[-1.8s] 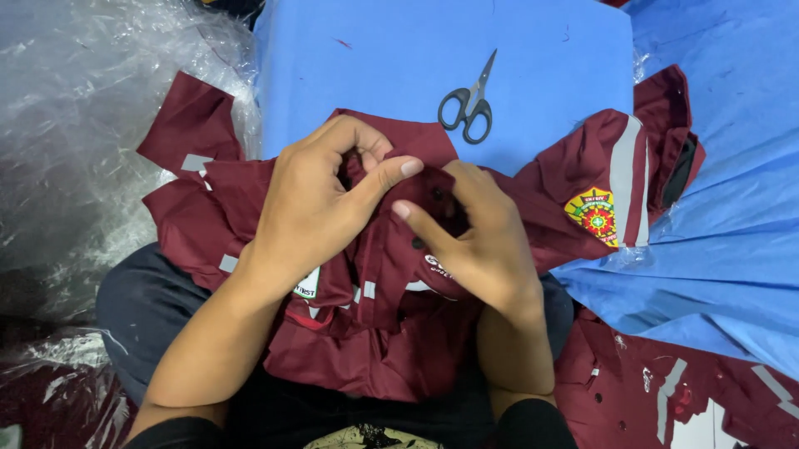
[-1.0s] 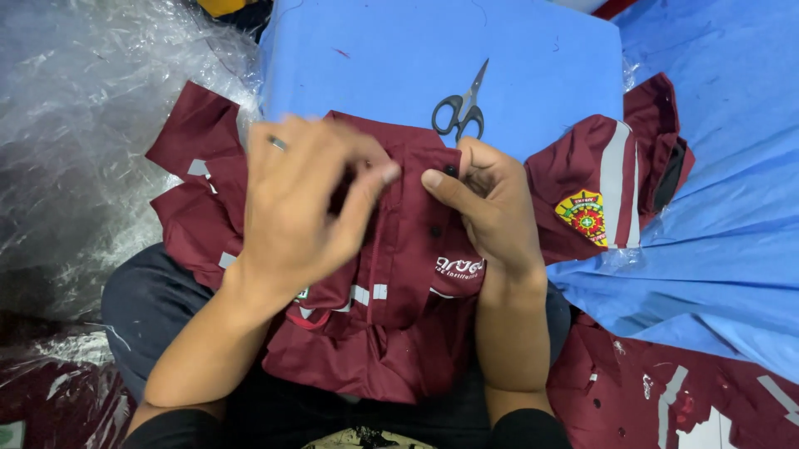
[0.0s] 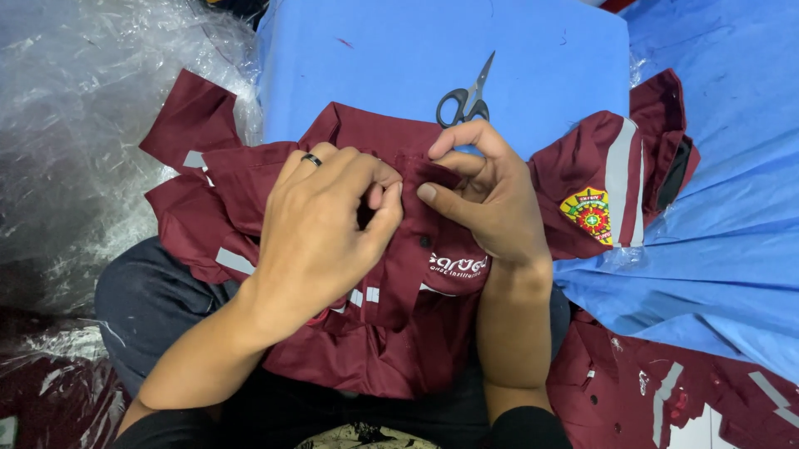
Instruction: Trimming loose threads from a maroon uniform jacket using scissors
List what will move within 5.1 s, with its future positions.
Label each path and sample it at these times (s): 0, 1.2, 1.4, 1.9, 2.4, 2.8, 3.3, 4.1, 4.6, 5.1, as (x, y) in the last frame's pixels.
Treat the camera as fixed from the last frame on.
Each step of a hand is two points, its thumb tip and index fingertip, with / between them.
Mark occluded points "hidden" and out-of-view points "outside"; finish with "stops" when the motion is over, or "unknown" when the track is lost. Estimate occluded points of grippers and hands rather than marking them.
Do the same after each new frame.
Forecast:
left hand: (387, 187)/(378, 206) (383, 197)/(375, 204) (374, 198)/(371, 203) (384, 192)/(375, 204) (376, 205)/(370, 219) (387, 193)/(378, 203) (379, 228)/(375, 235) (392, 190)/(381, 205) (246, 70)/(268, 104) (389, 159)/(373, 171)
right hand: (419, 188)/(438, 158) (411, 198)/(432, 170) (416, 190)/(439, 161) (412, 191)/(437, 164) (419, 176)/(446, 157) (418, 177)/(445, 154) (422, 173)/(449, 152) (420, 171)/(447, 152) (419, 175)/(446, 154) (418, 183)/(440, 156)

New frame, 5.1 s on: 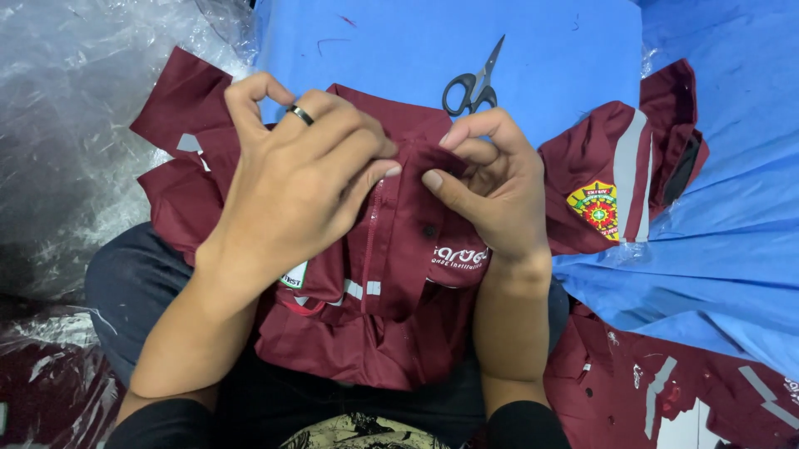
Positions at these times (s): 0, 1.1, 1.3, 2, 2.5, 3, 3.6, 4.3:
maroon uniform jacket: (395, 252) (398, 255) (407, 278) (409, 256) (391, 252) (378, 248) (385, 236) (384, 237)
black-handled scissors: (479, 85) (479, 85) (491, 105) (500, 112) (554, 158) (400, 265) (429, 248) (423, 245)
left hand: (399, 147)/(382, 159) (410, 172)/(396, 188) (437, 199)/(437, 203) (421, 174)/(413, 181) (411, 170)/(402, 178) (407, 161)/(405, 172) (413, 171)/(413, 178) (414, 188)/(412, 191)
right hand: (426, 173)/(451, 146) (472, 111)/(494, 139) (473, 124)/(498, 140) (490, 130)/(503, 131) (518, 176)/(535, 169) (393, 286)/(385, 322) (422, 275)/(403, 292) (417, 272)/(394, 285)

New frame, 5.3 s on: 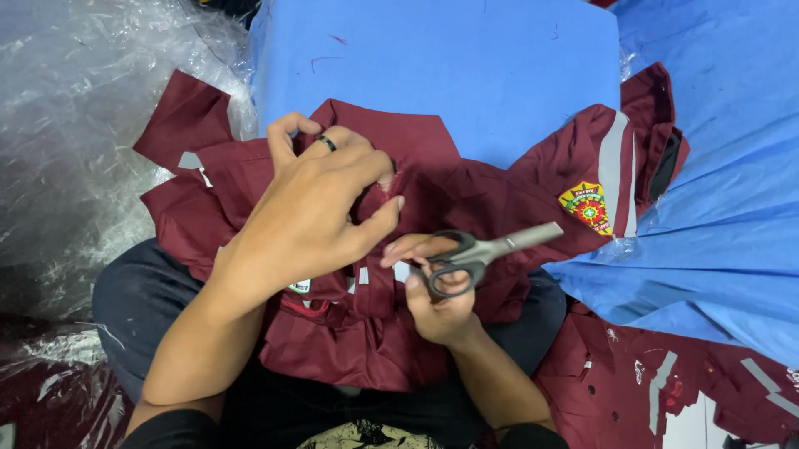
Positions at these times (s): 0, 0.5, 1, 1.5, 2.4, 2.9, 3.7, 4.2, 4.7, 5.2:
maroon uniform jacket: (381, 268) (382, 244) (391, 228) (405, 245) (397, 244) (386, 244) (380, 240) (375, 241) (381, 239) (382, 240)
black-handled scissors: (484, 253) (536, 156) (515, 105) (514, 108) (515, 121) (509, 121) (499, 124) (524, 139) (447, 208) (435, 211)
left hand: (398, 199)/(373, 199) (366, 157)/(343, 161) (368, 123)/(323, 87) (394, 205)/(376, 203) (367, 161)/(361, 176) (363, 178)/(373, 148) (359, 144)/(368, 160) (351, 140)/(360, 151) (356, 140)/(360, 149) (360, 138)/(363, 152)
right hand: (408, 272)/(413, 253) (411, 195)/(457, 168) (412, 170)/(456, 139) (415, 165)/(455, 144) (413, 171)/(451, 154) (409, 172)/(446, 153) (416, 161)/(438, 152) (524, 180)/(461, 160) (459, 242)/(472, 236) (449, 238)/(467, 235)

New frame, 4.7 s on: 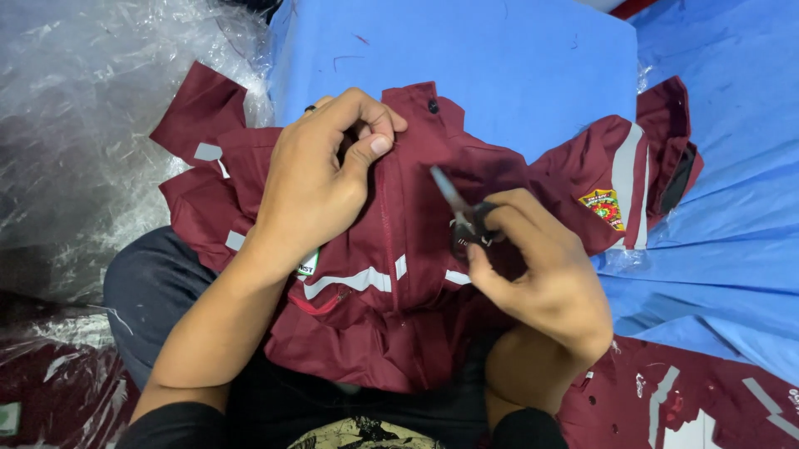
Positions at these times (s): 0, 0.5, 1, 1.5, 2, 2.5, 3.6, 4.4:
maroon uniform jacket: (397, 239) (398, 241) (390, 241) (388, 243) (391, 244) (393, 243) (393, 248) (412, 249)
black-handled scissors: (462, 212) (450, 214) (441, 206) (435, 209) (439, 200) (536, 123) (476, 131) (478, 128)
left hand: (377, 140)/(381, 149) (382, 139)/(384, 152) (380, 139)/(384, 149) (379, 137)/(382, 151) (370, 124)/(377, 134) (351, 117)/(368, 112) (399, 160)/(387, 149) (406, 173)/(401, 167)
right hand: (472, 246)/(486, 241) (463, 241)/(481, 239) (452, 236)/(483, 241) (446, 236)/(476, 246) (446, 229)/(471, 237) (451, 186)/(492, 165) (421, 183)/(478, 180) (436, 172)/(486, 179)

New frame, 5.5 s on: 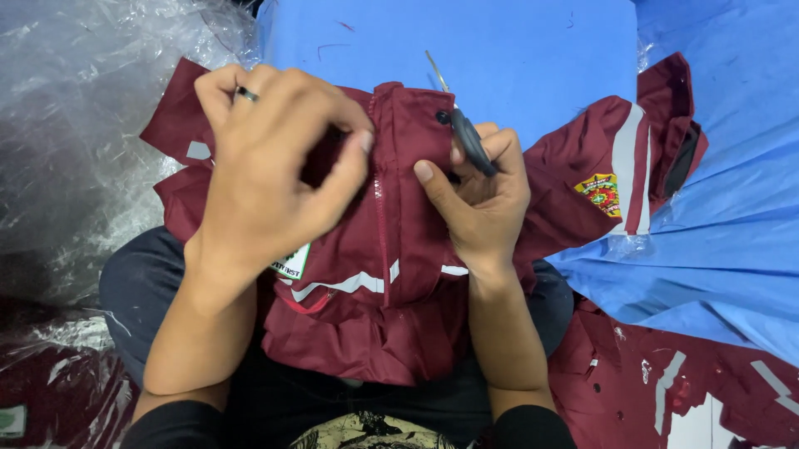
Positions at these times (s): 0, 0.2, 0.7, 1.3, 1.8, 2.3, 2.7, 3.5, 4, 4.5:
black-handled scissors: (458, 118) (457, 116) (455, 127) (459, 122) (456, 123) (461, 123) (469, 144) (443, 143) (469, 134) (488, 180)
left hand: (364, 125)/(358, 136) (376, 142)/(375, 144) (374, 136)/(366, 156) (393, 167)/(373, 165) (372, 195)/(376, 210) (400, 162)/(356, 153) (385, 138)/(353, 160) (395, 159)/(365, 170) (393, 166)/(420, 149) (396, 159)/(376, 175)
right hand: (424, 166)/(470, 173) (423, 165)/(469, 171) (419, 173)/(474, 184) (422, 167)/(475, 181) (422, 168)/(473, 181) (425, 171)/(477, 179) (425, 173)/(471, 199) (415, 169)/(451, 195) (431, 192)/(451, 188) (458, 193)/(467, 177)

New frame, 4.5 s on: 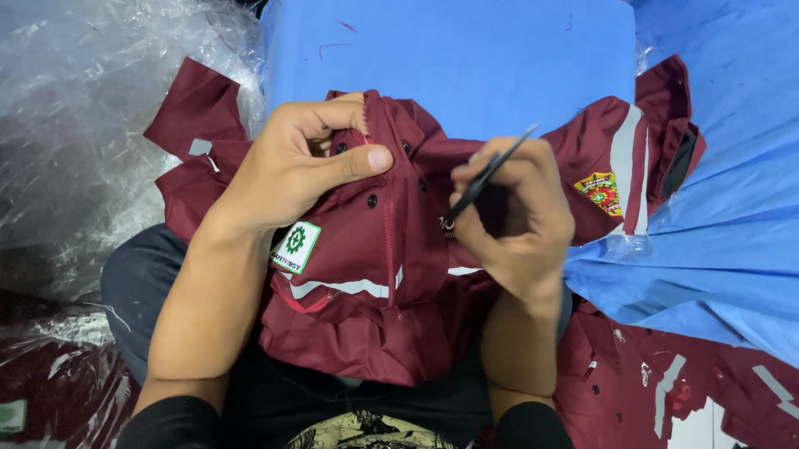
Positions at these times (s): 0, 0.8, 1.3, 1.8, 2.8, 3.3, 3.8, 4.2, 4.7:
maroon uniform jacket: (395, 243) (397, 242) (395, 243) (397, 243) (400, 251) (407, 253) stops
black-handled scissors: (484, 177) (461, 209) (456, 210) (561, 156) (478, 85) (500, 89) (479, 92) stops
left hand: (394, 155)/(375, 171) (398, 134)/(366, 170) (400, 141)/(373, 173) (405, 152)/(372, 175) (432, 173)/(395, 182) (421, 189)/(393, 183) (421, 170)/(415, 142) (404, 188)/(397, 188) (401, 179)/(391, 190)
right hand: (455, 189)/(464, 174) (467, 236)/(504, 224) (463, 238)/(496, 231) (538, 167)/(507, 182) (440, 163)/(475, 139) (454, 159)/(488, 123) (443, 167)/(480, 123) (441, 165)/(477, 126) (429, 173)/(470, 140)

